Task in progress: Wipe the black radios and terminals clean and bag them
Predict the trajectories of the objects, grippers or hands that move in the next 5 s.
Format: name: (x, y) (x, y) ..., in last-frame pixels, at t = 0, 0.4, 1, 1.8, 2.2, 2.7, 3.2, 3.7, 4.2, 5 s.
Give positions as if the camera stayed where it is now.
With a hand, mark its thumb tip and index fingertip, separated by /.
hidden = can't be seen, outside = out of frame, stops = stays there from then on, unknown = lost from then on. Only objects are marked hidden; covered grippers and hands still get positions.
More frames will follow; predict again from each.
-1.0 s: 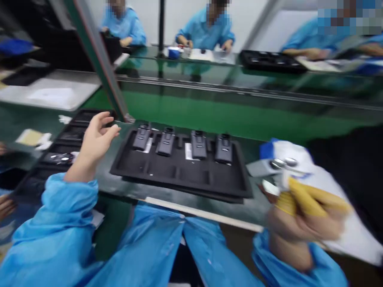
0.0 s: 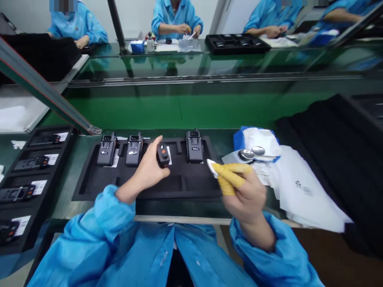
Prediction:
black handheld radio: (163, 154) (163, 175) (168, 179) (166, 180) (169, 179) (168, 181) (170, 182) (171, 180) (175, 147) (182, 147)
small white cleaning wipe: (212, 167) (173, 161) (174, 166) (167, 169) (176, 171) (171, 172) (185, 171) (190, 170) (217, 175) (251, 151)
left hand: (166, 167)/(163, 137) (168, 183)/(169, 163) (167, 185)/(175, 168) (168, 188)/(174, 169) (170, 186)/(175, 170) (169, 188)/(176, 171) (169, 188)/(176, 172) (170, 187)/(177, 170) (179, 142)/(163, 122) (205, 148)/(194, 122)
right hand: (219, 173)/(215, 166) (185, 170)/(169, 162) (187, 173)/(172, 173) (181, 177)/(172, 182) (189, 180)/(182, 188) (183, 179)/(170, 182) (197, 180)/(182, 177) (204, 178)/(193, 182) (235, 190)/(220, 185) (266, 163)/(252, 159)

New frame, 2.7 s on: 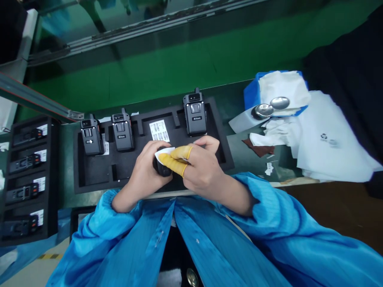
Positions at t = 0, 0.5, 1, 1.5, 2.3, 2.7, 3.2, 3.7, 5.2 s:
black handheld radio: (162, 163) (164, 164) (164, 162) (162, 122) stops
black handheld radio: (194, 114) (194, 114) (194, 114) (194, 114) (195, 116) (199, 143) (197, 153) (196, 153) (200, 155)
small white cleaning wipe: (163, 152) (180, 148) (187, 146) (222, 145) (265, 106) (231, 127) (206, 141) (204, 139) (211, 141)
left hand: (166, 170)/(170, 150) (165, 169)/(170, 151) (167, 168)/(171, 149) (172, 113)/(147, 91) (205, 113)/(188, 81) (199, 155)/(208, 131) (198, 162)/(211, 139) (199, 161)/(212, 138) (203, 162)/(214, 140)
right hand: (177, 159)/(165, 164) (196, 156)/(178, 156) (205, 153)/(192, 158) (244, 158)/(226, 156) (285, 118)/(267, 116) (252, 137)/(228, 123) (225, 147)/(198, 147) (226, 146)/(199, 149) (229, 149)/(210, 154)

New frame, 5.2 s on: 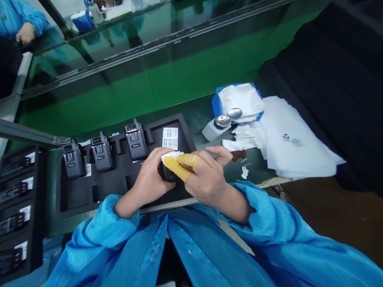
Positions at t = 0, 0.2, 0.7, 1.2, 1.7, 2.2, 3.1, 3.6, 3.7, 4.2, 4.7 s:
black handheld radio: (169, 169) (169, 166) (167, 140) (164, 135) stops
small white cleaning wipe: (169, 157) (175, 157) (204, 138) (231, 122) (197, 114) (160, 122) (176, 117) (163, 122) (166, 120) (176, 115) (167, 136)
left hand: (171, 175)/(175, 155) (170, 175)/(175, 154) (176, 137)/(159, 113) (172, 156)/(163, 133) (175, 171)/(173, 151) (172, 169)/(173, 151) (173, 168)/(173, 152) (172, 169)/(173, 150) (172, 169)/(173, 150) (172, 168)/(173, 151) (172, 168)/(174, 153)
right hand: (183, 163)/(171, 168) (190, 163)/(178, 166) (223, 151)/(207, 150) (245, 132)/(232, 127) (212, 121)/(199, 120) (167, 122)/(167, 129) (183, 116)/(181, 126) (169, 121)/(169, 129) (173, 120)/(174, 128) (181, 117)/(178, 125) (174, 139)/(175, 148)

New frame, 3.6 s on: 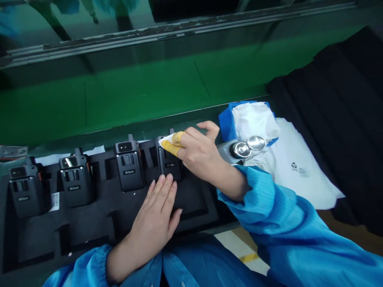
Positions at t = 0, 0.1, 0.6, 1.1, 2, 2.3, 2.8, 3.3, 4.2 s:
small white cleaning wipe: (165, 141) (169, 140) (182, 133) (169, 161) (239, 147) (235, 144) (123, 141) (133, 144) (116, 143)
left hand: (175, 206)/(178, 182) (175, 206)/(177, 182) (175, 205)/(178, 183) (176, 206)/(178, 186) (175, 207)/(180, 185) (147, 216)/(148, 195) (142, 211)/(141, 191) stops
right hand: (174, 143)/(171, 150) (180, 142)/(179, 150) (190, 138)/(183, 145) (179, 168)/(179, 176) (252, 157)/(241, 159) (244, 158)/(231, 153) (133, 142)/(131, 147) (137, 149)/(140, 153) (124, 147)/(132, 153)

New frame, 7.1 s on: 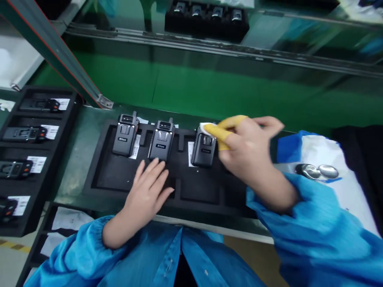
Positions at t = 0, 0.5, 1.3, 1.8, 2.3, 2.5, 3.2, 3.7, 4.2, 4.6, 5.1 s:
small white cleaning wipe: (205, 128) (161, 125) (173, 125) (183, 126) (168, 123) (170, 126) (167, 136) (167, 145) (174, 145) (165, 119) (126, 116)
left hand: (171, 186)/(171, 174) (166, 181)/(166, 167) (166, 180)/(167, 167) (166, 181)/(167, 167) (166, 181)/(167, 167) (166, 182)/(167, 167) (165, 181)/(168, 167) (167, 181)/(168, 167) (166, 181)/(167, 168) (168, 183)/(169, 169) (135, 168)/(130, 152)
right hand: (220, 135)/(205, 132) (168, 125)/(165, 133) (182, 128)/(175, 134) (194, 132)/(189, 137) (179, 127)/(174, 136) (177, 131)/(176, 141) (177, 136)/(172, 142) (172, 148)/(173, 156) (183, 149)/(181, 155) (176, 123)/(166, 123) (136, 115)/(133, 123)

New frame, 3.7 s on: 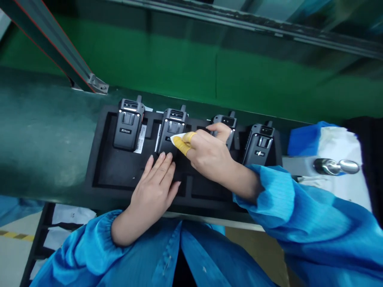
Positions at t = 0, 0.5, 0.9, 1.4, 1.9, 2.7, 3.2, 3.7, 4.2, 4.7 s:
small white cleaning wipe: (176, 139) (184, 137) (175, 106) (126, 102) (141, 105) (134, 106) (117, 129) (119, 130) (193, 128) (322, 198)
left hand: (176, 180)/(178, 163) (176, 179)/(176, 164) (178, 181)/(178, 165) (140, 165)/(132, 147) (140, 166)/(132, 148) (140, 167)/(132, 146) (140, 168)/(133, 146) (140, 167)/(133, 147) (138, 167)/(133, 147) (154, 178)/(161, 159)
right hand: (184, 143)/(183, 151) (196, 143)/(191, 150) (190, 111)/(176, 112) (138, 100)/(134, 111) (147, 102)/(148, 113) (139, 103)/(143, 116) (124, 133)/(132, 142) (125, 136)/(132, 144) (204, 137)/(193, 137) (328, 221)/(308, 205)

